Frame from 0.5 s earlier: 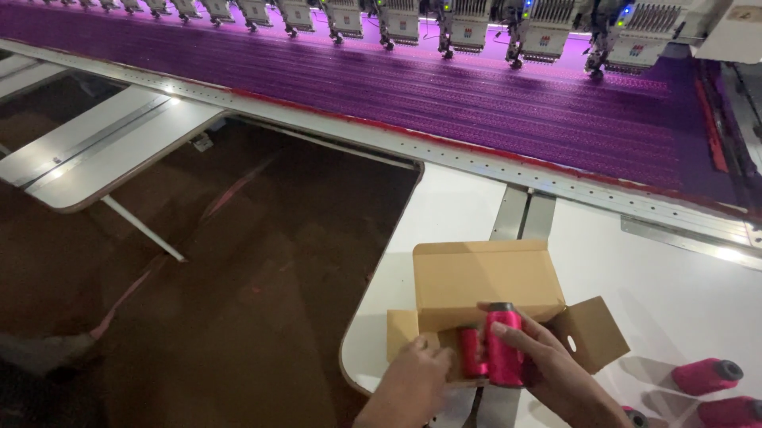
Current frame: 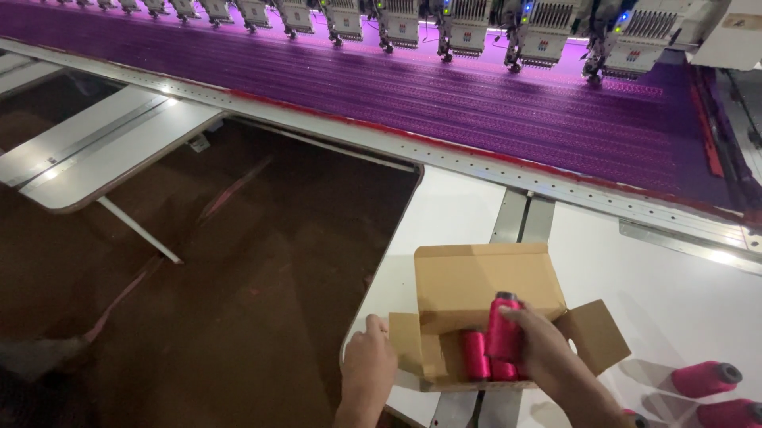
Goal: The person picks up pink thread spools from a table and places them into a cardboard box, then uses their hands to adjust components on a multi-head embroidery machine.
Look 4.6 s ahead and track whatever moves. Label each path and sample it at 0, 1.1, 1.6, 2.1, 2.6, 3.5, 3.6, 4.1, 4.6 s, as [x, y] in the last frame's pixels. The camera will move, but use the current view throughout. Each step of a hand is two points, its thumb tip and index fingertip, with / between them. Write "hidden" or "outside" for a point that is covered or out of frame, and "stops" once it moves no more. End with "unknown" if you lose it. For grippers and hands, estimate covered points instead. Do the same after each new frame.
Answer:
pink thread spool: [504, 329] [459, 357] stops
pink thread spool: [632, 420] [632, 420] [632, 420] [632, 420] [632, 420] [527, 399] [506, 387] [434, 327] [415, 315]
left hand: [374, 340]/[383, 339] outside/[444, 427] outside outside outside outside/[526, 382] [514, 410]/[512, 373] [460, 329]/[454, 315] [420, 302]/[427, 300]
right hand: [501, 312]/[499, 303] [480, 372]/[483, 371] [495, 413]/[498, 412] outside outside [531, 397]/[530, 373] [518, 373]/[510, 358] [480, 372]/[475, 389] [510, 407]/[528, 419]

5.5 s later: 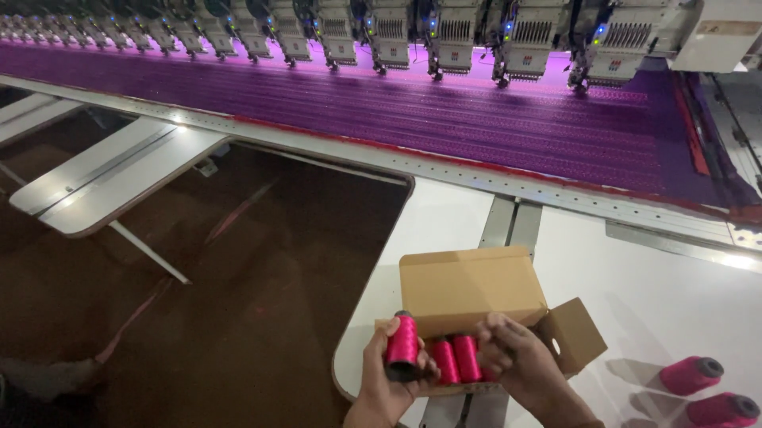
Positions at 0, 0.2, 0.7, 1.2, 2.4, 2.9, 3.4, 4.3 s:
pink thread spool: [402, 346] [404, 341] [425, 350] [431, 353] [413, 359] stops
pink thread spool: outside outside outside outside outside outside [530, 348] [530, 349]
left hand: [397, 322]/[419, 341] [399, 315]/[412, 326] [426, 324]/[439, 337] [422, 372]/[444, 360] outside outside/[613, 410] [536, 345]/[544, 338] [536, 332]/[517, 349]
right hand: [494, 322]/[491, 329] [451, 370]/[443, 373] [457, 386]/[455, 398] [511, 375]/[495, 380] outside/[644, 426] outside/[651, 415] [524, 407]/[518, 411] outside

